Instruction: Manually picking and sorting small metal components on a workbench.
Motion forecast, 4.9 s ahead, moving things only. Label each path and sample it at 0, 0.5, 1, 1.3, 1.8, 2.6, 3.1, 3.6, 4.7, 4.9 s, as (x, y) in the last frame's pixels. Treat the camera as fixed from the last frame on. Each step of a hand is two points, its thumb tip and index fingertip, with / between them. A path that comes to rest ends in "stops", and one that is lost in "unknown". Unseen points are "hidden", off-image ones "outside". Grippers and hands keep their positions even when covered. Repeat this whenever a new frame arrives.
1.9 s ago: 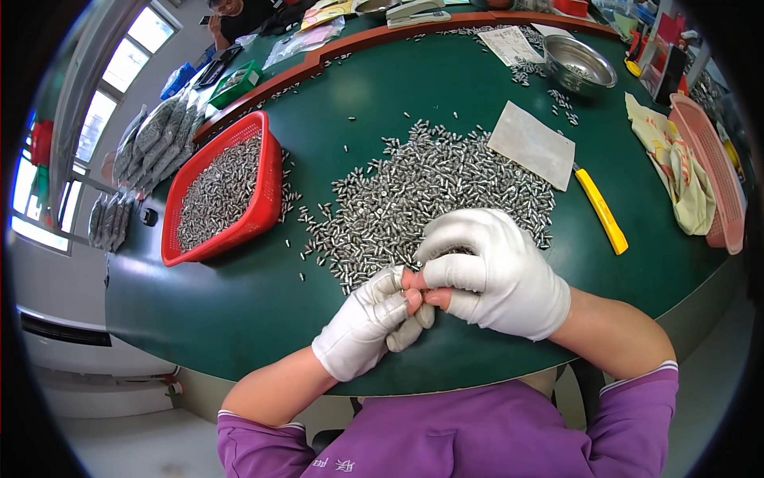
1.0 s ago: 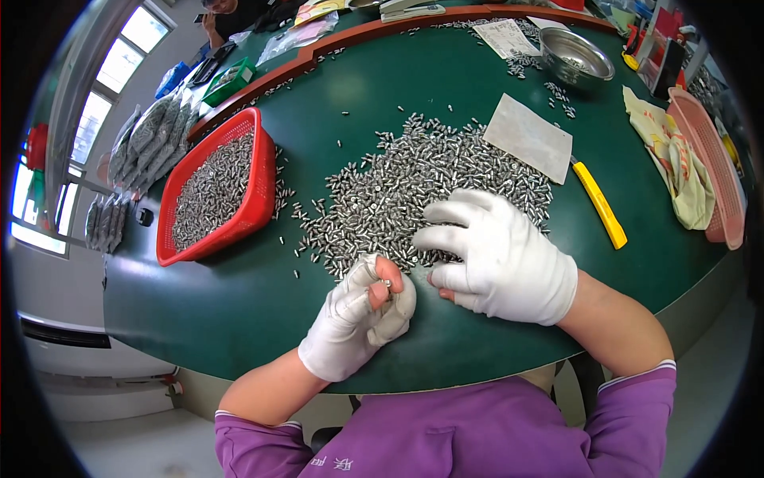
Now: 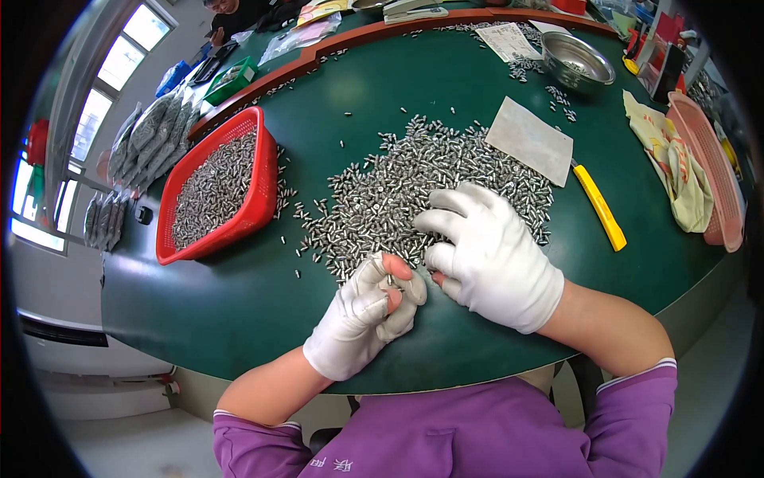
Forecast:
left hand: (391, 291)/(407, 277) (391, 278)/(402, 274) (409, 291)/(418, 283) (402, 279)/(420, 285) (394, 284)/(409, 275) (410, 285)/(418, 289) (410, 288)/(415, 290) (417, 297)/(417, 286) (401, 284)/(415, 280) (397, 282)/(413, 276)
right hand: (444, 275)/(443, 260) (442, 277)/(440, 263) (429, 293)/(427, 274) (434, 292)/(431, 276) (461, 267)/(461, 254) (436, 290)/(435, 275) (446, 270)/(443, 256) (440, 286)/(435, 269) (449, 261)/(450, 247) (445, 268)/(444, 258)

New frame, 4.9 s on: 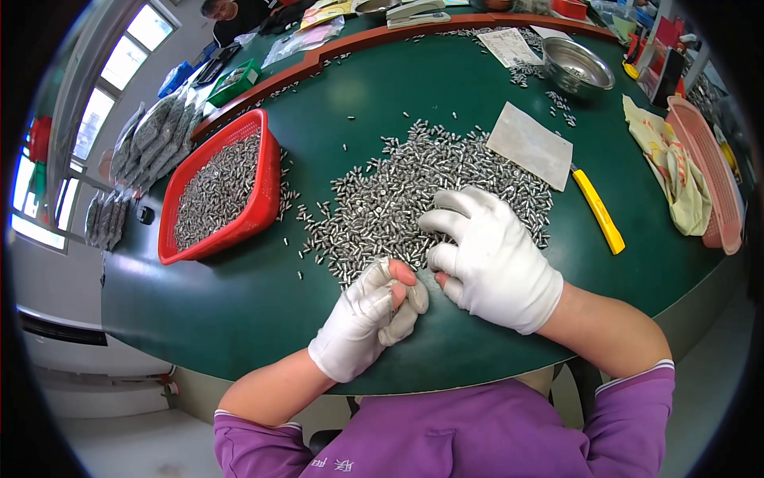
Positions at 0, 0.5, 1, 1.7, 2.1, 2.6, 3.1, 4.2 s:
left hand: (398, 284)/(414, 279) (416, 296)/(424, 299) (407, 290)/(418, 297) (418, 299)/(415, 302) (422, 299)/(420, 298) (404, 290)/(416, 289) (406, 291)/(420, 287) (421, 299)/(427, 306)
right hand: (445, 271)/(444, 261) (427, 298)/(432, 279) (461, 270)/(460, 258) (429, 296)/(438, 279) (454, 260)/(461, 243) (468, 242)/(472, 225) (457, 283)/(452, 271) (438, 301)/(432, 291)

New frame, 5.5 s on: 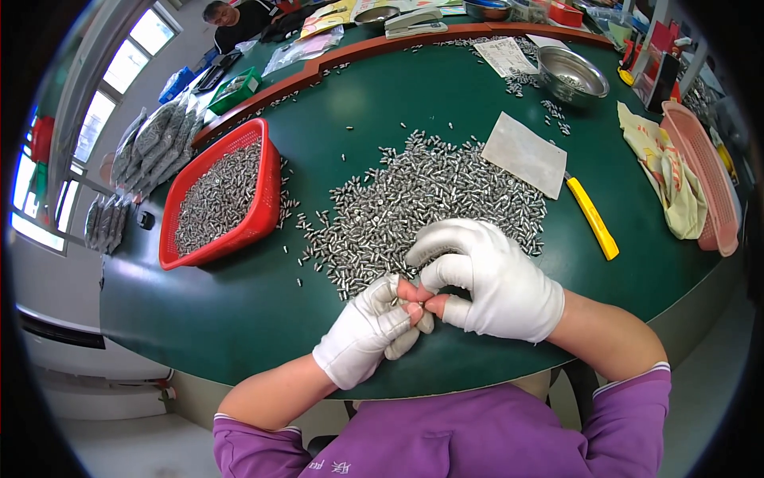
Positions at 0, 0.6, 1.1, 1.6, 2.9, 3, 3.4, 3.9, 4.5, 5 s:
handful of small metal components: hidden hidden hidden (411, 307) (328, 320) (285, 324) (243, 323) (243, 325) (407, 323) (408, 317)
small silver metal pin: hidden hidden hidden hidden hidden (331, 328) (331, 328) (368, 318) (428, 300) (412, 311)
left hand: (415, 301)/(414, 299) (414, 302)/(415, 304) (416, 304)/(419, 310) (404, 303)/(412, 308) (309, 315)/(330, 324) (269, 319)/(290, 325) (230, 320)/(237, 323) (231, 323)/(238, 323) (406, 330)/(416, 309) (404, 315)/(414, 315)
right hand: (431, 301)/(434, 288) (429, 303)/(432, 284) (427, 314)/(430, 297) (458, 232)/(460, 221) (460, 275)/(461, 271) (460, 277)/(459, 273) (393, 332)/(365, 319) (336, 328)/(337, 324) (436, 306)/(434, 291) (433, 315)/(429, 300)

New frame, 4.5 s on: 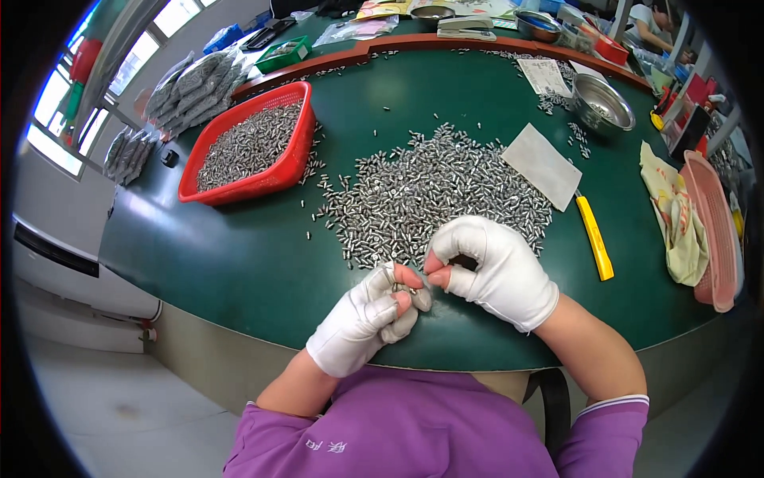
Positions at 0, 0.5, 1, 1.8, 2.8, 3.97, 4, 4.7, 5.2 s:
small silver metal pin: (426, 276) (408, 283) hidden hidden hidden hidden hidden hidden hidden
left hand: (400, 295)/(413, 280) (402, 280)/(410, 284) (396, 278)/(401, 285) (409, 282)/(416, 274) (405, 288)/(404, 285) (394, 279)/(402, 282) stops
right hand: (433, 282)/(433, 266) (428, 288)/(427, 272) (445, 270)/(445, 263) (424, 291)/(430, 275) (441, 274)/(436, 266) (434, 270)/(432, 258) (434, 271)/(433, 261) (421, 283)/(423, 266) (422, 288)/(423, 270)

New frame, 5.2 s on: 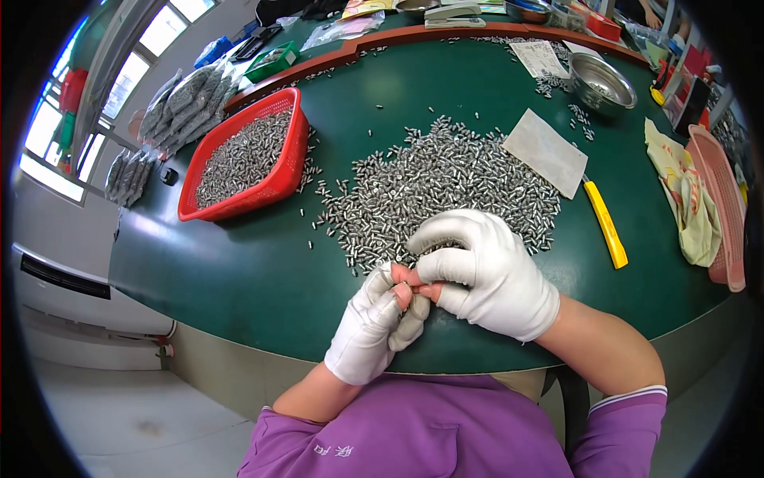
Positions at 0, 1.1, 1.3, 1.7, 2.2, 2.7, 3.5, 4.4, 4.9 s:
handful of small metal components: hidden hidden hidden (399, 306) (392, 286) (394, 287) (398, 288) stops
right hand: (428, 291)/(427, 273) (431, 293)/(431, 275) (430, 294)/(430, 275) (445, 267)/(441, 255) (431, 276)/(434, 262) (427, 296)/(426, 277) (433, 282)/(436, 267) (427, 294)/(427, 272) (430, 283)/(440, 271)

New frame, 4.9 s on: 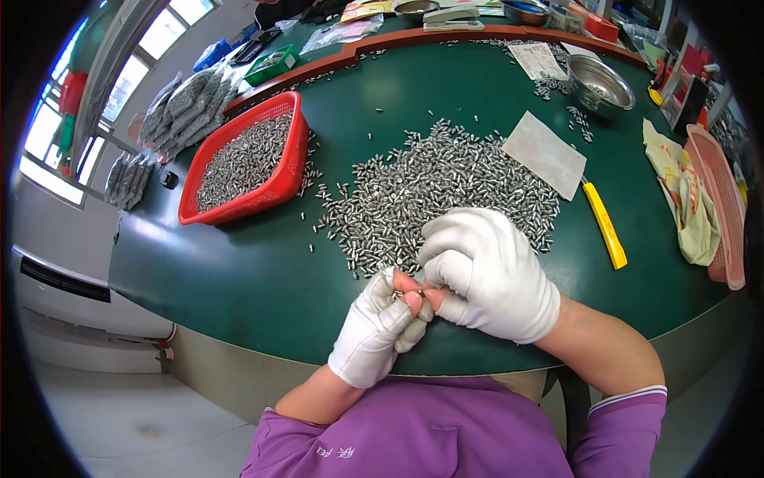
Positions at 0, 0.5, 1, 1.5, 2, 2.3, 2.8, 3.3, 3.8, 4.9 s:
yellow utility knife: (604, 223) (604, 223) (604, 223) (604, 223) (604, 223) (590, 192) (618, 237) (465, 358) (438, 347) (627, 229)
handful of small metal components: (399, 295) (397, 292) (326, 236) (267, 187) hidden hidden hidden hidden hidden hidden
small silver metal pin: hidden hidden hidden hidden hidden (383, 315) (406, 327) (411, 327) (410, 328) (404, 321)
left hand: (412, 292)/(413, 295) (405, 290)/(411, 292) (398, 287)/(410, 285) (249, 171)/(261, 172) (239, 164)/(229, 144) (376, 315)/(372, 309) (396, 330)/(394, 324) (402, 327)/(393, 326) (397, 329)/(388, 329) (395, 325)/(383, 322)
right hand: (431, 286)/(441, 273) (443, 259)/(442, 241) (434, 288)/(430, 275) (445, 255)/(440, 246) (460, 230)/(453, 218) (582, 194)/(592, 172) (621, 263)/(632, 253) (474, 398)/(471, 348) (460, 394)/(442, 346) (621, 289)/(626, 239)

